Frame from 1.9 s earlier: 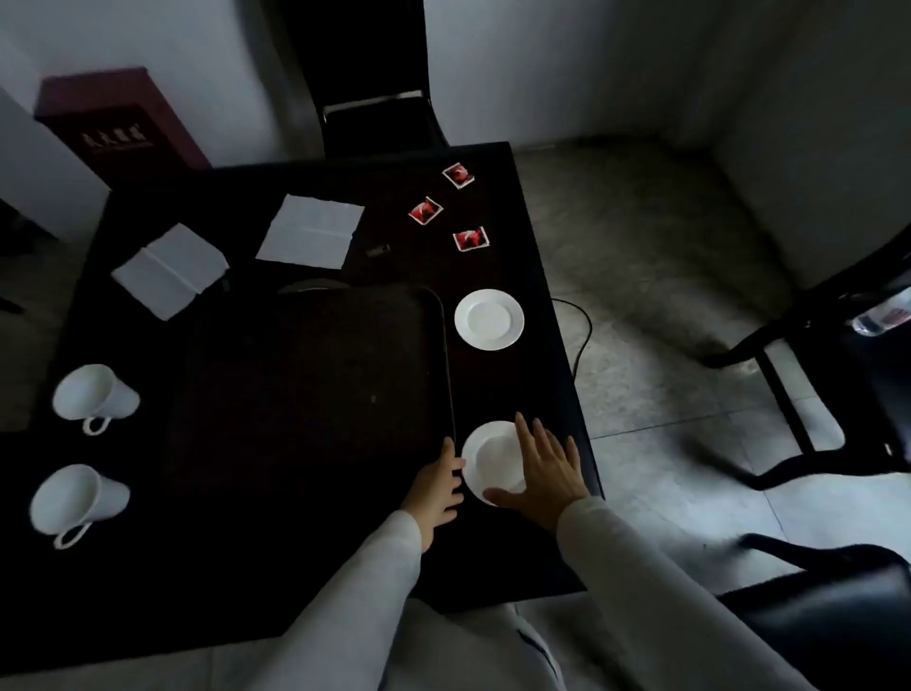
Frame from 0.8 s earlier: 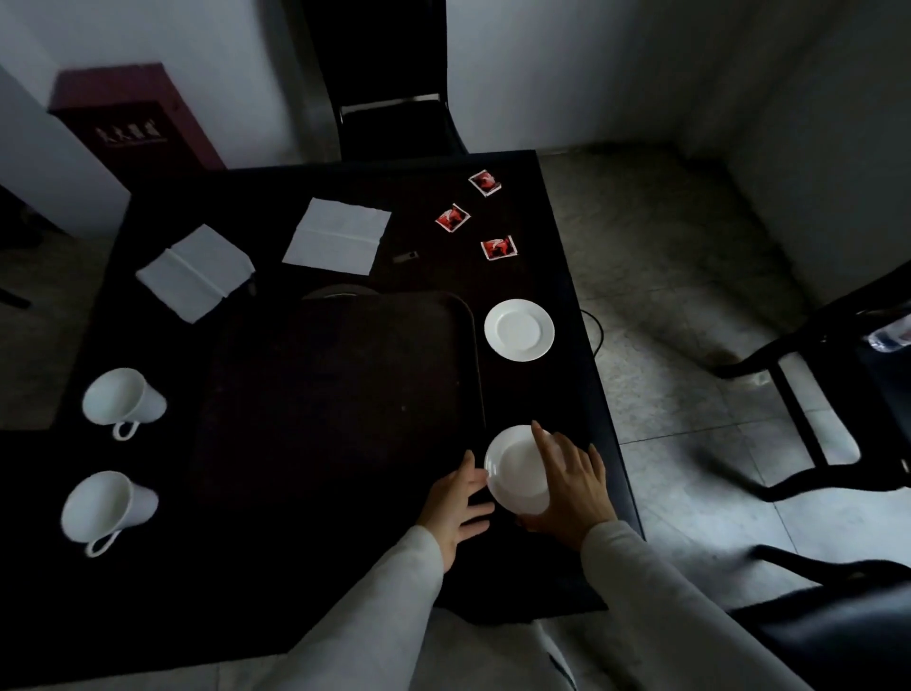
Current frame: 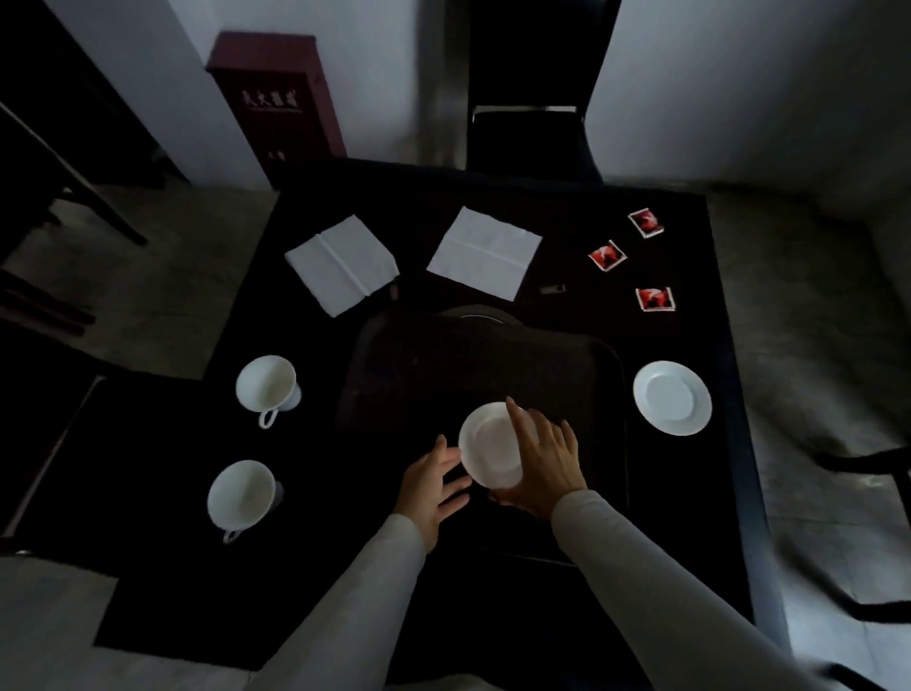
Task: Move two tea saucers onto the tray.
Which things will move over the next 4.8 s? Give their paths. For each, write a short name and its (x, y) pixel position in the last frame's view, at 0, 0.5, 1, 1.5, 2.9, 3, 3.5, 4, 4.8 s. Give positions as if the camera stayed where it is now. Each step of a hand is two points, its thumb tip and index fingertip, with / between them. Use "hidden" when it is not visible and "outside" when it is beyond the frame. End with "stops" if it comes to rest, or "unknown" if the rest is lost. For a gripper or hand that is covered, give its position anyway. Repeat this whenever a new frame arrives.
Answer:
white saucer: (497, 445) (427, 388) (417, 372) stops
white saucer: (672, 398) (672, 398) (672, 398) (672, 398) (659, 393) (646, 392) (574, 390) (546, 397) (553, 391)
left hand: (443, 438)/(463, 452) (379, 384)/(398, 395) (372, 381)/(389, 392) (517, 398)/(531, 409) (634, 386)/(642, 405) (618, 387)/(622, 406) (535, 390)/(551, 405) (507, 396)/(526, 410) (516, 399)/(520, 414)
right hand: (484, 496)/(514, 396) (416, 430)/(440, 345) (412, 419)/(436, 331) (563, 410)/(599, 345) (653, 433)/(694, 351) (642, 435)/(681, 350) (573, 437)/(602, 344) (546, 439)/(572, 353) (555, 442)/(577, 350)

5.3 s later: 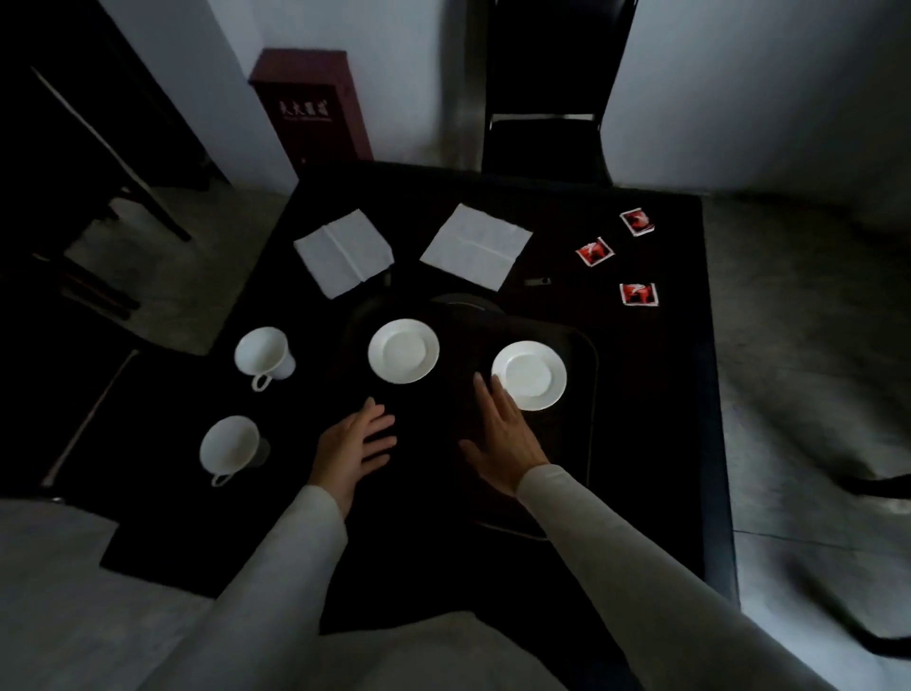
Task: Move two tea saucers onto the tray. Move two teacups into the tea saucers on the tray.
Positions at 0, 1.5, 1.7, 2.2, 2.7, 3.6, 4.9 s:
white teacup: (233, 446) (228, 440) (250, 428) (331, 381) (372, 349) (390, 336) (393, 339)
left hand: (371, 401)/(384, 409) (207, 442)/(213, 429) (224, 432)/(231, 418) (303, 381)/(309, 373) (344, 346)/(349, 338) (368, 337)/(369, 328) (205, 321)/(215, 323)
right hand: (462, 443)/(480, 373) (231, 450)/(236, 424) (257, 441)/(264, 415) (342, 391)/(347, 370) (385, 360)/(391, 340) (407, 349)/(407, 327) (285, 381)/(287, 371)

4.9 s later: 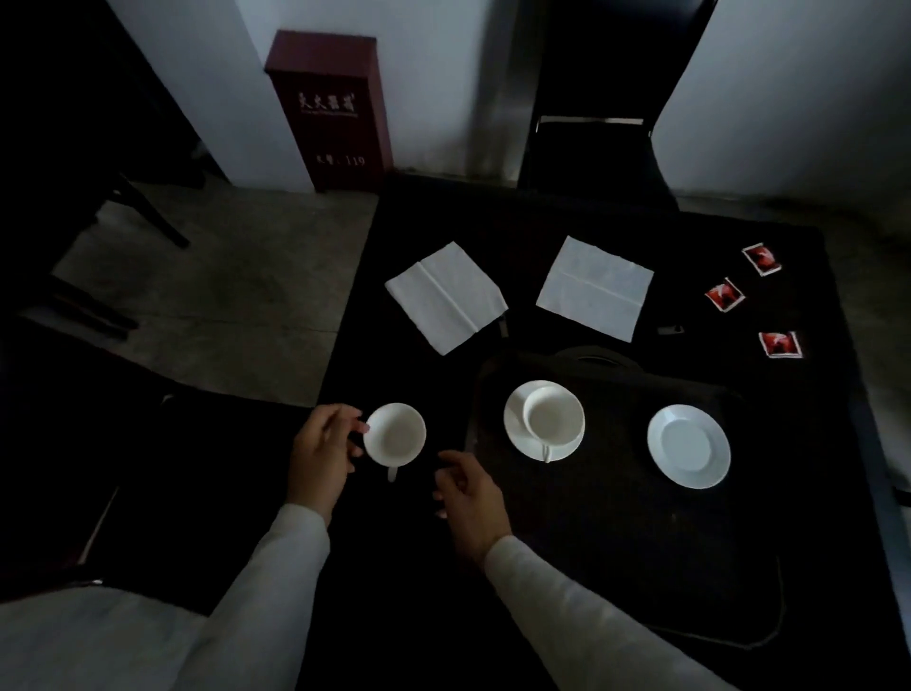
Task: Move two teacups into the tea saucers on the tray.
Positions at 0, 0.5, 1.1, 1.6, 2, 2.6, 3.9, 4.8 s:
white teacup: (394, 435) (395, 436) (393, 436) (409, 449) (453, 491) (569, 545) (723, 482) (707, 450)
left hand: (349, 414)/(363, 417) (356, 418)/(366, 413) (363, 430)/(374, 430) (373, 450)/(386, 440) (416, 496)/(424, 481) (539, 551)/(540, 529) (706, 485)/(706, 470) (691, 447)/(683, 436)
right hand: (439, 477)/(435, 461) (414, 435)/(419, 415) (412, 444)/(402, 426) (429, 458)/(415, 444) (476, 506)/(465, 480) (599, 564)/(590, 542) (756, 501)/(741, 476) (734, 464)/(732, 444)

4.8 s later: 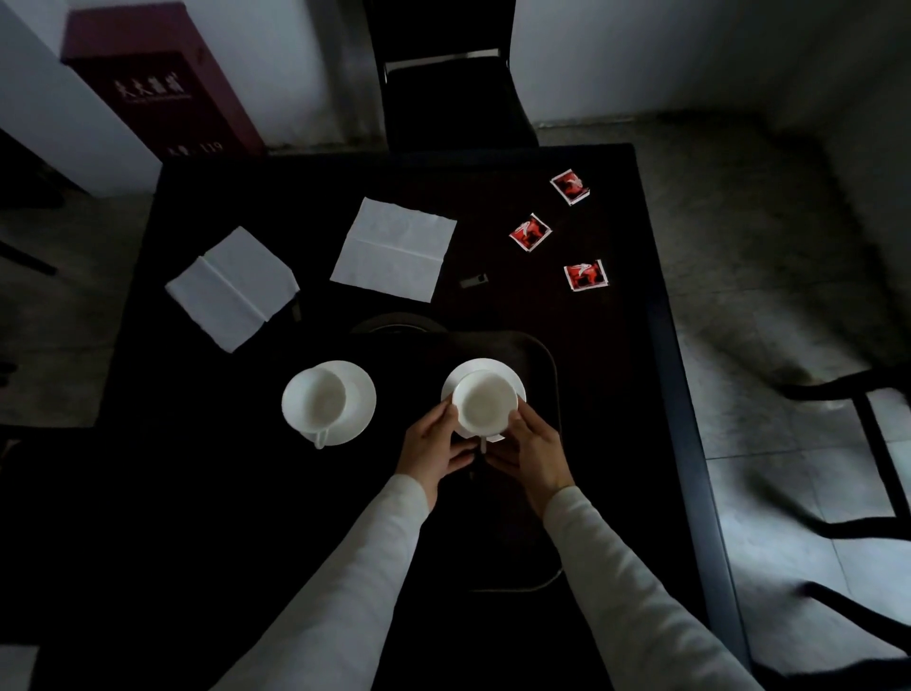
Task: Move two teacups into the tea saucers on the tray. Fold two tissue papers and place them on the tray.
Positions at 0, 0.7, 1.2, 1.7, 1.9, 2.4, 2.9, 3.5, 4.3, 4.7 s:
left hand: (455, 406)/(454, 394) (458, 400)/(460, 391) (436, 402)/(448, 403) (377, 354)/(390, 359) (341, 288)/(351, 290) (355, 219)/(344, 207) (361, 240)/(352, 235) (362, 248)/(367, 232) (359, 242)/(364, 237) (361, 245)/(367, 241)
right hand: (507, 413)/(494, 395) (512, 406)/(501, 386) (531, 404)/(523, 396) (514, 343)/(518, 333) (483, 302)/(492, 286) (444, 246)/(462, 234) (425, 261)/(444, 254) (427, 261)/(431, 254) (427, 255)/(429, 250) (403, 252)/(406, 246)

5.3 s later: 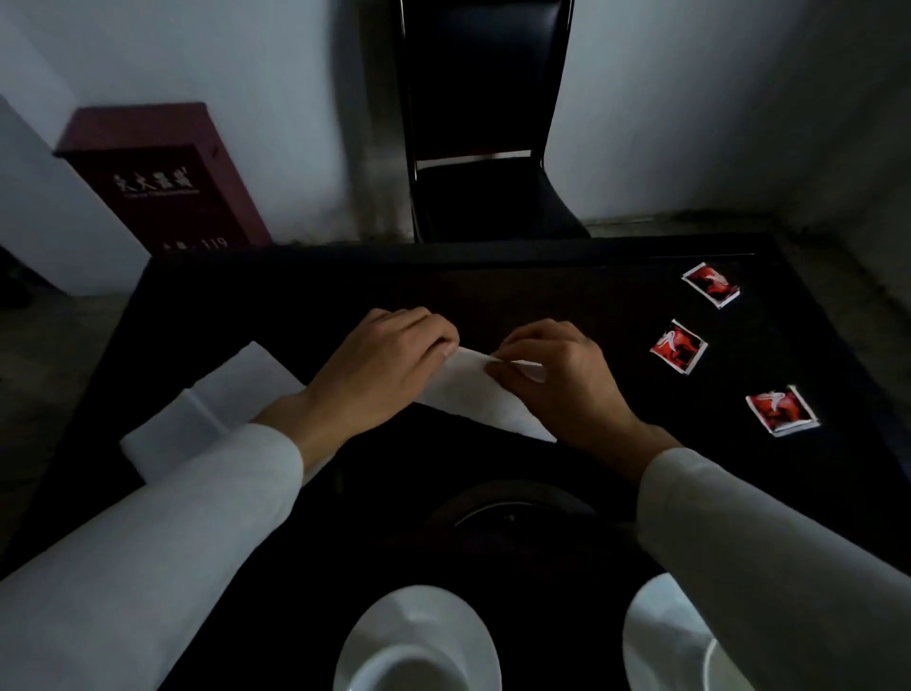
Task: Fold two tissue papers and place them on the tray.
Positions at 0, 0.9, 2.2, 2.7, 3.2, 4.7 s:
white tissue paper: (481, 388) (613, 484) outside outside outside outside
left hand: (447, 344)/(452, 342) (670, 505)/(650, 510) outside outside outside outside
right hand: (495, 367)/(494, 358) outside/(866, 488) outside outside outside outside

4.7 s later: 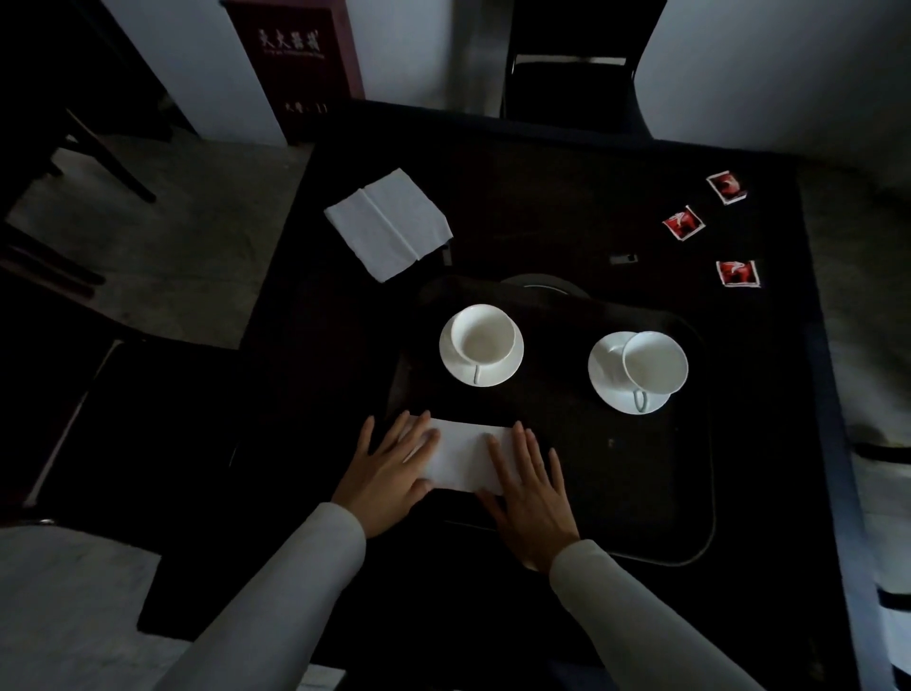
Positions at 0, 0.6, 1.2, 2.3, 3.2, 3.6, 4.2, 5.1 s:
white tissue paper: (389, 224) (389, 224) (391, 222) (386, 217) (382, 238) (390, 244) (394, 210) (441, 243)
left hand: (431, 479)/(436, 426) (377, 325)/(374, 299) (372, 197)/(369, 182) (384, 176)/(385, 164) (386, 201)/(396, 185) (396, 223)/(421, 201) (410, 191)/(400, 194) (437, 274)/(456, 267)
right hand: (476, 485)/(493, 431) (536, 331)/(541, 311) (441, 230)/(459, 221) (421, 187)/(423, 187) (414, 228)/(426, 215) (409, 236)/(418, 229) (402, 223)/(410, 200) (442, 320)/(444, 291)

